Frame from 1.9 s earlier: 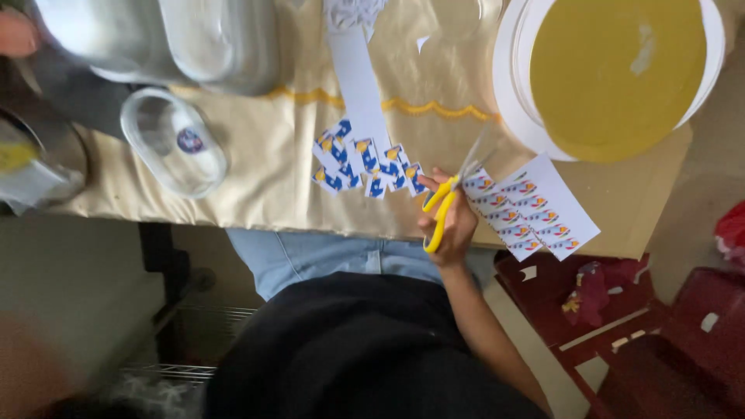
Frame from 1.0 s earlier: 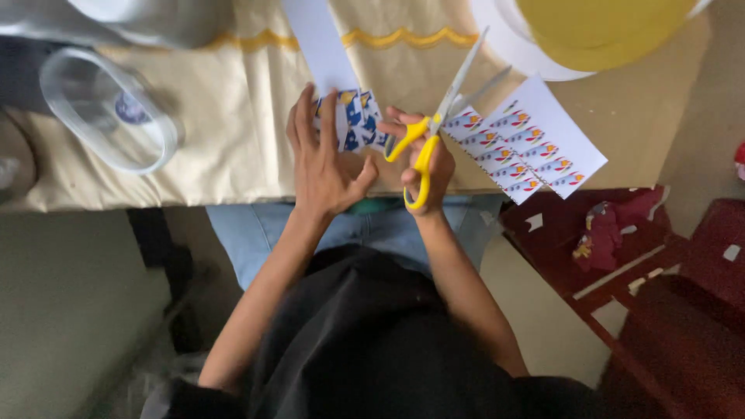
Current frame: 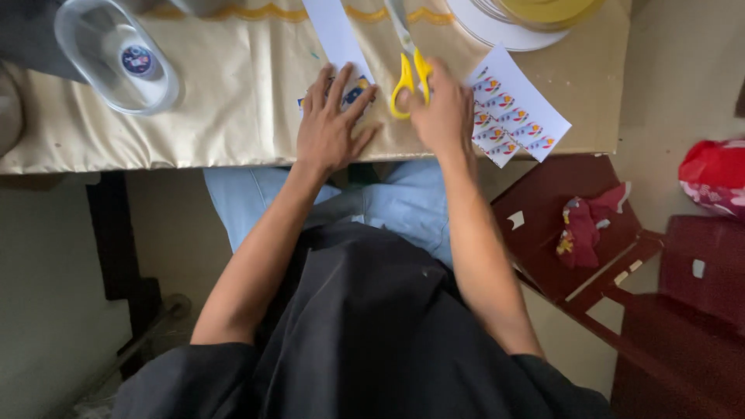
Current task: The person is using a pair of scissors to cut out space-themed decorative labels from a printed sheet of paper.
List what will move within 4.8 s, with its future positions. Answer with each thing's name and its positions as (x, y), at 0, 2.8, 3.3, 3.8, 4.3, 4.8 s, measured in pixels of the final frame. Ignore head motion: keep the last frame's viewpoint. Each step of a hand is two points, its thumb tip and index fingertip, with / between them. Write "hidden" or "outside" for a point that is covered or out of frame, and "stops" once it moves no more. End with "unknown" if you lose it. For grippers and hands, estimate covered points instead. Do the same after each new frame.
strip of blue number-one labels: hidden (466, 114) (414, 89) (317, 154) (275, 92) (271, 80)
right hand: (406, 92)/(427, 58) (498, 126)/(503, 130) (443, 86)/(443, 88) (326, 149)/(333, 143) (397, 93)/(406, 75) (405, 102)/(421, 57)

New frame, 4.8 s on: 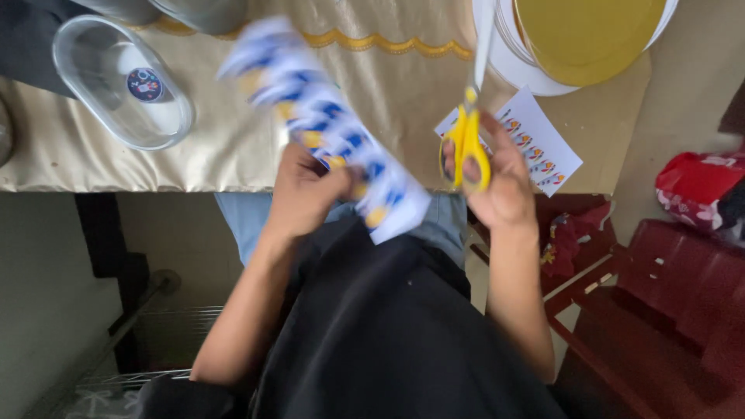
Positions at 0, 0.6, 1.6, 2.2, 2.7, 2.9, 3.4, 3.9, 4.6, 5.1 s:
yellow-handled scissors: (470, 112) (456, 126) (408, 206) (406, 202) (397, 192) (384, 184) (417, 196) (415, 191) (410, 188) (379, 173)
strip of blue number-one labels: (326, 130) (383, 193) (379, 110) (408, 111) (381, 118) (392, 95) (402, 101) (374, 75) (419, 112) (374, 109)
left hand: (350, 159)/(352, 158) (352, 235)/(355, 223) (342, 145)/(345, 131) (358, 156)/(364, 153) (349, 145)/(354, 142) (324, 139)/(317, 134) (373, 128)/(362, 90) (341, 93)/(338, 86) (367, 125)/(363, 114) (345, 125)/(319, 98)
right hand: (465, 163)/(480, 114) (408, 167)/(425, 132) (422, 275)/(396, 225) (411, 256)/(397, 219) (388, 228)/(392, 212) (380, 215)/(382, 207) (417, 215)/(413, 215) (418, 224)/(411, 212) (404, 233)/(405, 213) (378, 196)/(377, 197)

